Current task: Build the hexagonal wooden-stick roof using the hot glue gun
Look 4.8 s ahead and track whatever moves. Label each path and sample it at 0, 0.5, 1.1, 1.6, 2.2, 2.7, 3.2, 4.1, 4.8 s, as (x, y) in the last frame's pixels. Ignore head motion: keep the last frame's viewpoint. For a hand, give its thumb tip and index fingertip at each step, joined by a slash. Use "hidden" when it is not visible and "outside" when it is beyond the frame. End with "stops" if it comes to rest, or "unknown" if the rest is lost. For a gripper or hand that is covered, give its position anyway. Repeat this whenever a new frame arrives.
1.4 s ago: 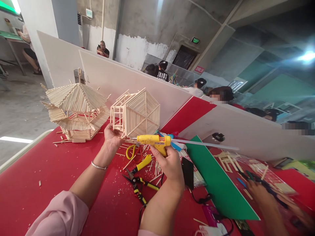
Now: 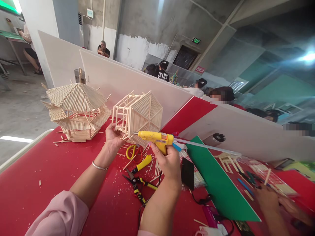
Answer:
hexagonal wooden-stick structure with flat top: (138, 117) (139, 118) (139, 118) (139, 119) (140, 120) (140, 120) (139, 120) (141, 121) (140, 123)
yellow hot glue gun: (157, 138) (157, 138) (158, 139) (158, 139) (159, 140) (157, 140) (169, 138) (172, 137) (170, 135)
right hand: (153, 145)/(153, 142) (151, 143)/(152, 144) (151, 145)/(153, 145) (152, 145)/(154, 145) (154, 145)/(154, 143) (153, 145)/(153, 143) (161, 141)/(162, 142) (164, 139)/(163, 141) (163, 138)/(164, 141)

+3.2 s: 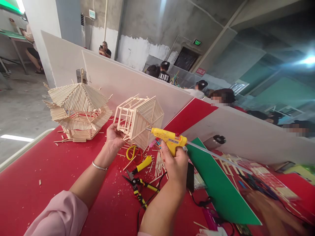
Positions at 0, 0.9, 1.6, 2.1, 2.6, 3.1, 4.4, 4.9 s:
hexagonal wooden-stick structure with flat top: (140, 121) (141, 121) (141, 124) (138, 120) (137, 120) (143, 123) (146, 126) (145, 126)
yellow hot glue gun: (170, 139) (173, 138) (171, 137) (172, 137) (172, 140) (191, 142) (191, 142) (180, 141)
left hand: (120, 126)/(117, 126) (122, 126)/(119, 126) (123, 126)/(120, 127) (121, 125)/(119, 125) (122, 124)/(120, 126) (123, 125)/(122, 125) (125, 127)/(124, 127) (125, 127)/(123, 128)
right hand: (162, 142)/(162, 143) (164, 140)/(163, 142) (164, 139)/(165, 142) (164, 139)/(166, 141) (166, 143)/(172, 145) (181, 141)/(181, 147) (182, 139)/(182, 146) (170, 142)/(169, 144)

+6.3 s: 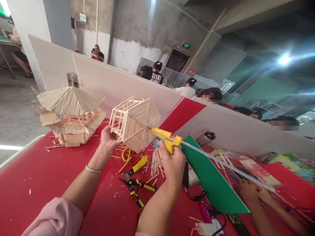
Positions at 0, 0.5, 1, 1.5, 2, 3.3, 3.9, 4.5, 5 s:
yellow hot glue gun: (167, 138) (168, 137) (165, 138) (154, 140) (157, 140) (162, 139) (151, 140) (161, 137) (162, 136)
right hand: (161, 140)/(164, 142) (161, 138)/(164, 141) (158, 143)/(160, 144) (150, 146)/(153, 148) (152, 145)/(154, 143) (156, 142)/(159, 141) (147, 145)/(149, 145) (154, 141)/(156, 143) (153, 138)/(154, 137)

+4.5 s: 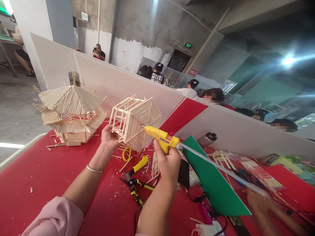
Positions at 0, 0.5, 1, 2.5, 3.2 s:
hexagonal wooden-stick structure with flat top: (136, 123) (137, 123) (136, 121) (131, 118) (130, 116)

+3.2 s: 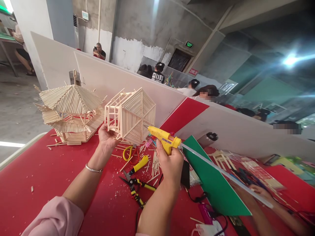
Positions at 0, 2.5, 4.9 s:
hexagonal wooden-stick structure with flat top: (131, 116) hidden (136, 127)
yellow hot glue gun: (165, 138) (171, 136) (205, 144)
right hand: (158, 143)/(158, 142) (166, 143)/(160, 139) (176, 142)/(174, 134)

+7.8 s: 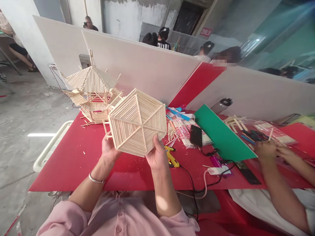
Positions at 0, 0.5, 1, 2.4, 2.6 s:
hexagonal wooden-stick structure with flat top: (136, 123) (147, 125) (122, 147) (117, 146) (116, 146)
left hand: (113, 130)/(116, 126) (118, 145)/(121, 146) (88, 134)/(94, 129) (99, 136)/(99, 128) (97, 136)/(97, 129)
right hand: (155, 134)/(151, 128) (166, 131)/(159, 124) (145, 134)/(135, 137) (137, 133)/(130, 137) (140, 134)/(133, 139)

